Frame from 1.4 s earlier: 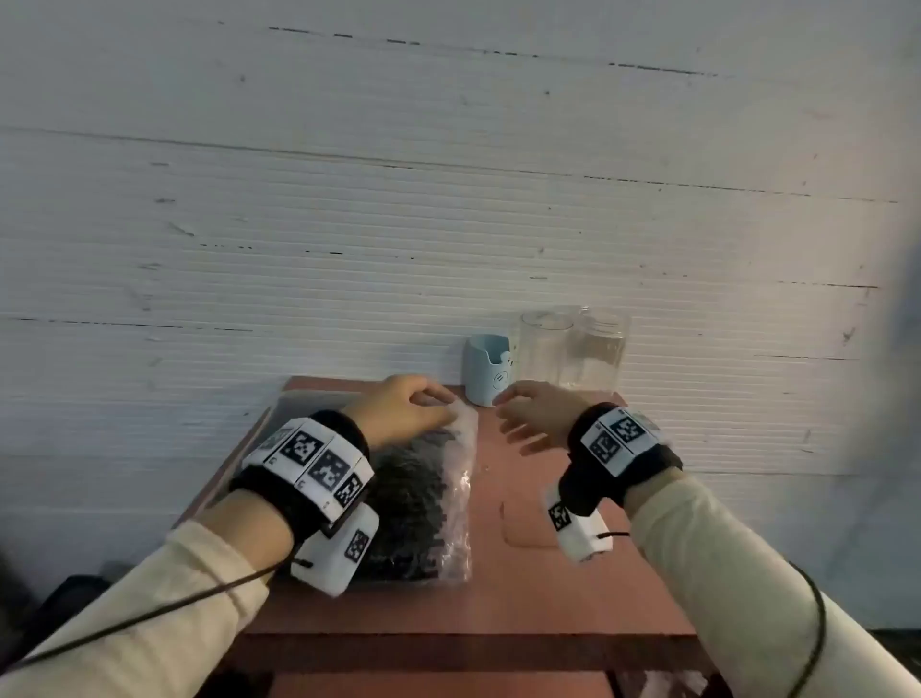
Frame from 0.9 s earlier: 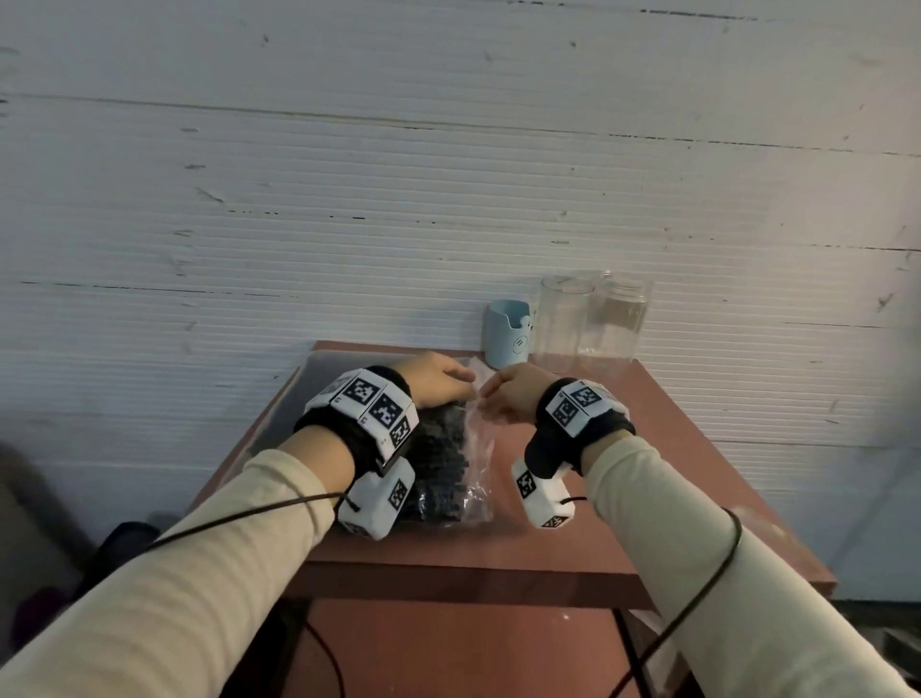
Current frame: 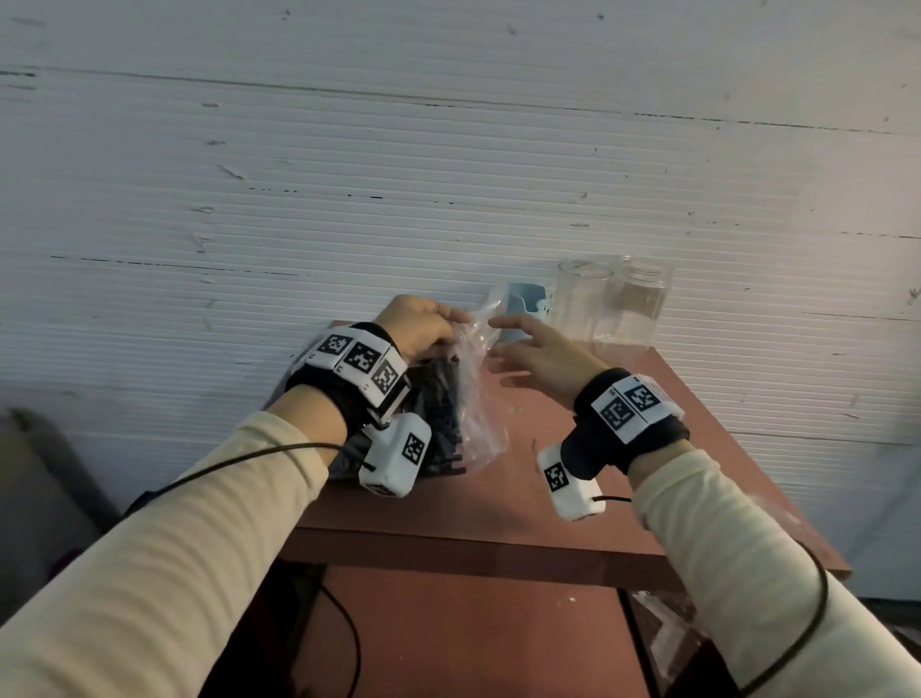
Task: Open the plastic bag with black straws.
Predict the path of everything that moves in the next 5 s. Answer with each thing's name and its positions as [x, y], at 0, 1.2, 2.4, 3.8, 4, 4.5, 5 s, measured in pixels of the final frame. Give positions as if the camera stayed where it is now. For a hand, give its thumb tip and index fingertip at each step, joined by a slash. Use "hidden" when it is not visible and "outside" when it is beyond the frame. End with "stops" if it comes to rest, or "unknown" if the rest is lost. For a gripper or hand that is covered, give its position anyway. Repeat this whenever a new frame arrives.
clear plastic bag of black straws: [432, 403] [437, 419] [448, 415] [464, 427] [461, 425] stops
left hand: [453, 343]/[470, 326] [463, 352]/[467, 327] [482, 334]/[482, 306] [529, 335]/[523, 316] [523, 330]/[519, 316] [498, 323]/[501, 311] [512, 340]/[517, 320]
right hand: [494, 347]/[486, 325] [532, 343]/[525, 313] [552, 330]/[537, 315] [527, 325]/[520, 326] [523, 326]/[529, 320] [563, 323]/[532, 322] [546, 340]/[531, 343]

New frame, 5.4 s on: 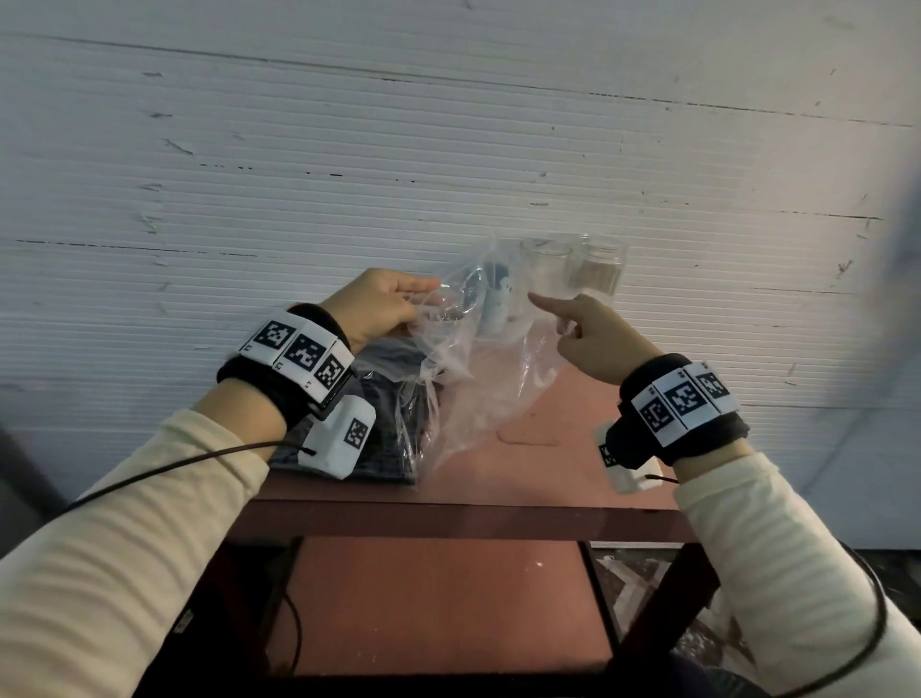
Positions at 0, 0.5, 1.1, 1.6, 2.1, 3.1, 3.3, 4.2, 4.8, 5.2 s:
clear plastic bag of black straws: [403, 396] [407, 395] [407, 397] [398, 391] [383, 402] [414, 325] [424, 352] [454, 385] [447, 405] [444, 409]
left hand: [416, 327]/[436, 290] [451, 338]/[445, 277] [452, 328]/[441, 310] [429, 309]/[420, 307] [385, 329]/[407, 310] [382, 249]/[403, 206] [383, 283]/[411, 247] [438, 286]/[455, 292] [452, 308]/[461, 314] [452, 347]/[454, 340]
right hand: [566, 339]/[528, 295] [510, 377]/[543, 317] [501, 357]/[476, 321] [490, 335]/[478, 311] [440, 349]/[437, 307] [519, 267]/[490, 201] [509, 291]/[487, 256] [570, 307]/[556, 303] [535, 336]/[528, 334] [540, 332]/[542, 337]

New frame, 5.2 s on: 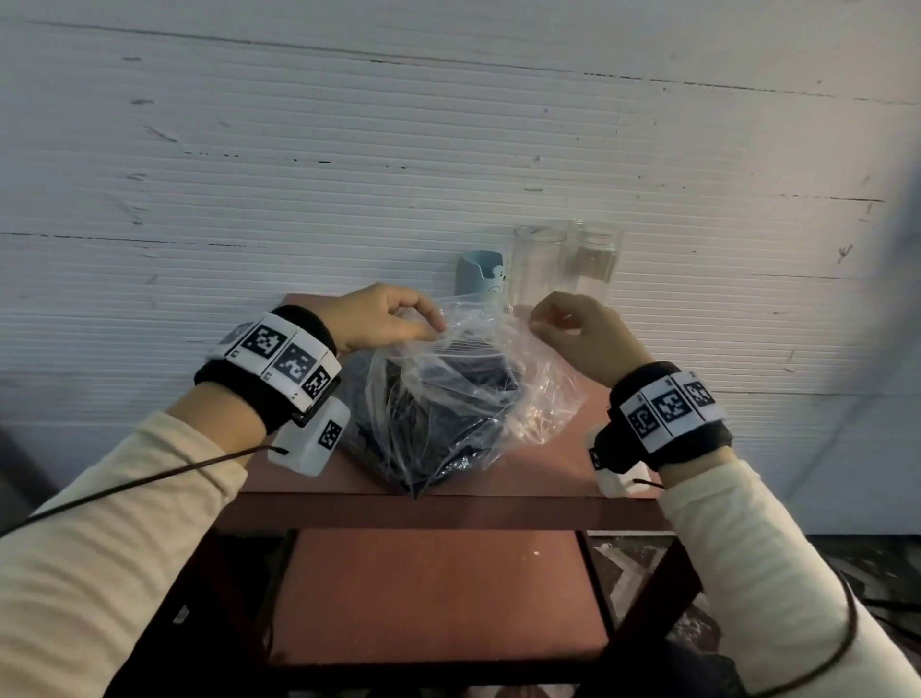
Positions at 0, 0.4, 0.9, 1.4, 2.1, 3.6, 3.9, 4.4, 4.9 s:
clear plastic bag of black straws: [435, 400] [427, 406] [406, 378] [408, 370] [414, 376] [414, 307] [424, 314] [429, 320] [436, 332]
left hand: [441, 336]/[444, 330] [395, 357]/[397, 336] [388, 327]/[375, 318] [402, 365]/[368, 315] [418, 331]/[383, 315] [405, 313]/[360, 273] [412, 337]/[373, 272] [398, 344]/[369, 273] [361, 318]/[364, 279]
right hand: [532, 320]/[534, 325] [511, 363]/[518, 388] [477, 353]/[481, 356] [455, 342]/[468, 336] [454, 351]/[463, 366] [465, 278]/[469, 249] [479, 201]/[493, 218] [501, 232]/[494, 240] [503, 279]/[486, 255]

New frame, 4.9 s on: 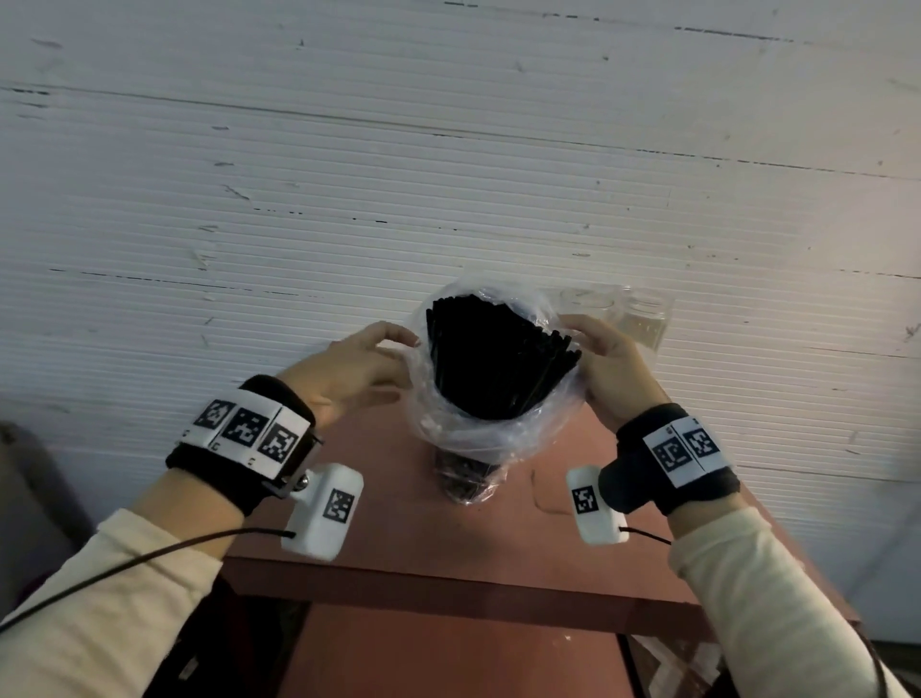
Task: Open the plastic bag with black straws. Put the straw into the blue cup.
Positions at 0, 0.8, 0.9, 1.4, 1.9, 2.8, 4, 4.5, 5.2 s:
clear plastic bag of black straws: [486, 400] [466, 426] [459, 430] [451, 438] [447, 446] [453, 419] [451, 401] [452, 401] [402, 355]
left hand: [413, 383]/[419, 343] [412, 313]/[414, 348] [415, 320]/[423, 347] [424, 323]/[425, 336] [381, 342]/[401, 342] [371, 349]/[373, 341] [433, 379]/[393, 320] [423, 376]/[422, 310] [393, 286]/[404, 254]
right hand: [556, 349]/[541, 325] [510, 326]/[523, 351] [502, 337]/[516, 364] [485, 346]/[493, 349] [494, 334]/[485, 341] [507, 377]/[482, 326] [510, 290]/[501, 277] [462, 317]/[458, 266] [447, 286]/[463, 228]

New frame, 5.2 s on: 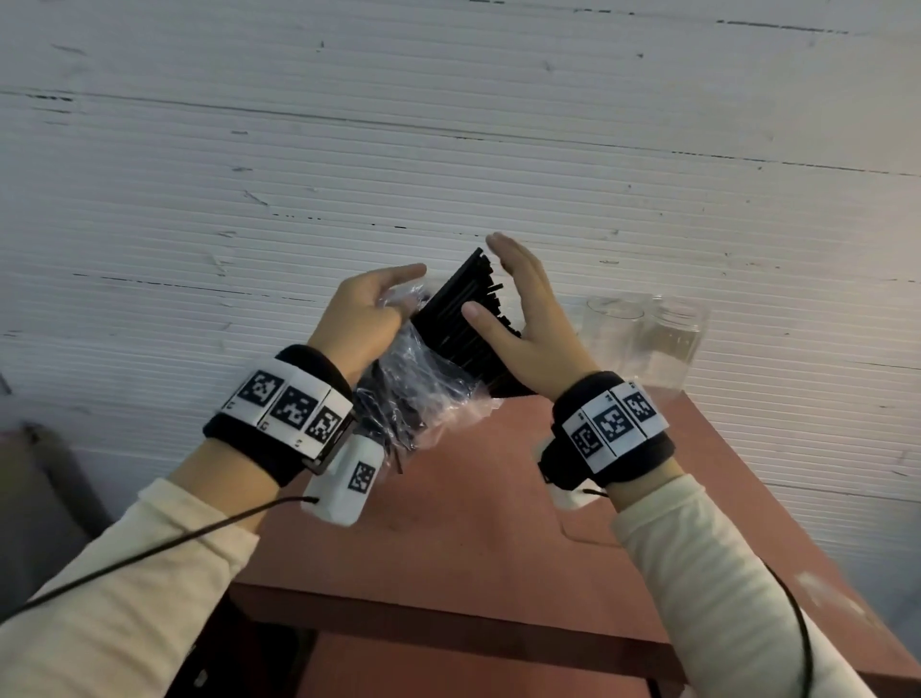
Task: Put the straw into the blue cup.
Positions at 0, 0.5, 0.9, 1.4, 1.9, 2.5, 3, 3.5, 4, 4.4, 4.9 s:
clear plastic bag of black straws: [420, 367] [399, 390] [404, 412] [417, 418] [417, 418] [417, 418] [417, 418] [424, 420] [422, 420] [423, 421] [398, 405]
light blue cup: [549, 346] [549, 346] [549, 346] [526, 347] [531, 350] [616, 420] [629, 401] stops
bunch of black straws: hidden hidden hidden hidden hidden hidden hidden hidden [505, 396] [484, 397] [530, 406]
left hand: [413, 299]/[426, 265] [425, 330]/[438, 302] [440, 379]/[448, 344] [445, 376]/[452, 343] [444, 381]/[452, 345] [458, 381]/[468, 347] [450, 384]/[455, 352] [437, 387]/[451, 348] [437, 389]/[450, 350] [439, 386]/[453, 349] [517, 375]/[501, 326]
right hand: [472, 301]/[489, 239] [460, 332]/[469, 304] [531, 347]/[564, 353] [527, 347]/[572, 338] [524, 347]/[564, 326] [601, 408]/[642, 381] [513, 353]/[520, 339] [506, 388]/[508, 386] [524, 391]/[529, 386] [491, 396]/[486, 391] [559, 398]/[552, 392]

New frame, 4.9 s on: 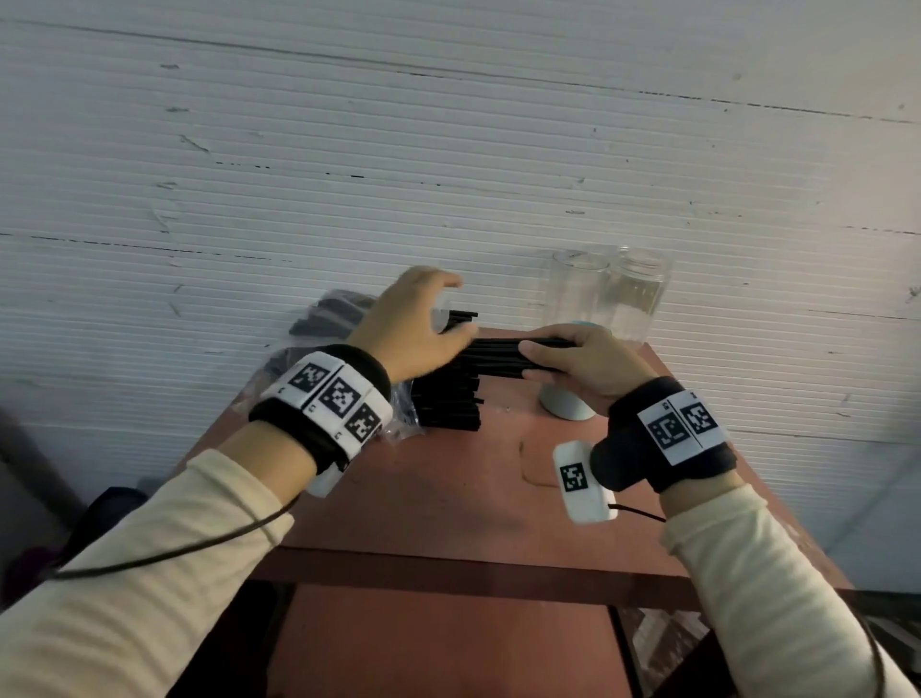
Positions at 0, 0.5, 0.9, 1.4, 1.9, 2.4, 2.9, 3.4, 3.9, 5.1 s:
clear plastic bag of black straws: [345, 345] [345, 345] [345, 345] [345, 345] [345, 345] [345, 345] [345, 345] [345, 345] [345, 345] [391, 373]
light blue cup: [568, 391] [568, 391] [568, 391] [568, 391] [568, 391] [568, 391] [593, 371] [626, 389] [625, 386] [634, 370]
bunch of black straws: [492, 357] [544, 344] [635, 272] [588, 383] [587, 383] [640, 375] [769, 232] [642, 311] [614, 324] [621, 318]
left hand: [476, 324]/[461, 276] [538, 360]/[524, 361] [677, 282]/[639, 300] [640, 390]/[626, 392] [643, 419]/[611, 437] [671, 445]/[649, 445] [619, 377]/[552, 321] [639, 387]/[615, 348] [633, 384]/[624, 345] [428, 328]/[426, 301]
right hand: [521, 348]/[515, 343] [576, 330]/[566, 324] [703, 158]/[705, 101] [579, 296]/[577, 258] [578, 317]/[585, 274] [603, 363]/[614, 362] [740, 208]/[754, 218] [618, 299]/[643, 303] [597, 313]/[620, 316] [444, 362]/[441, 345]

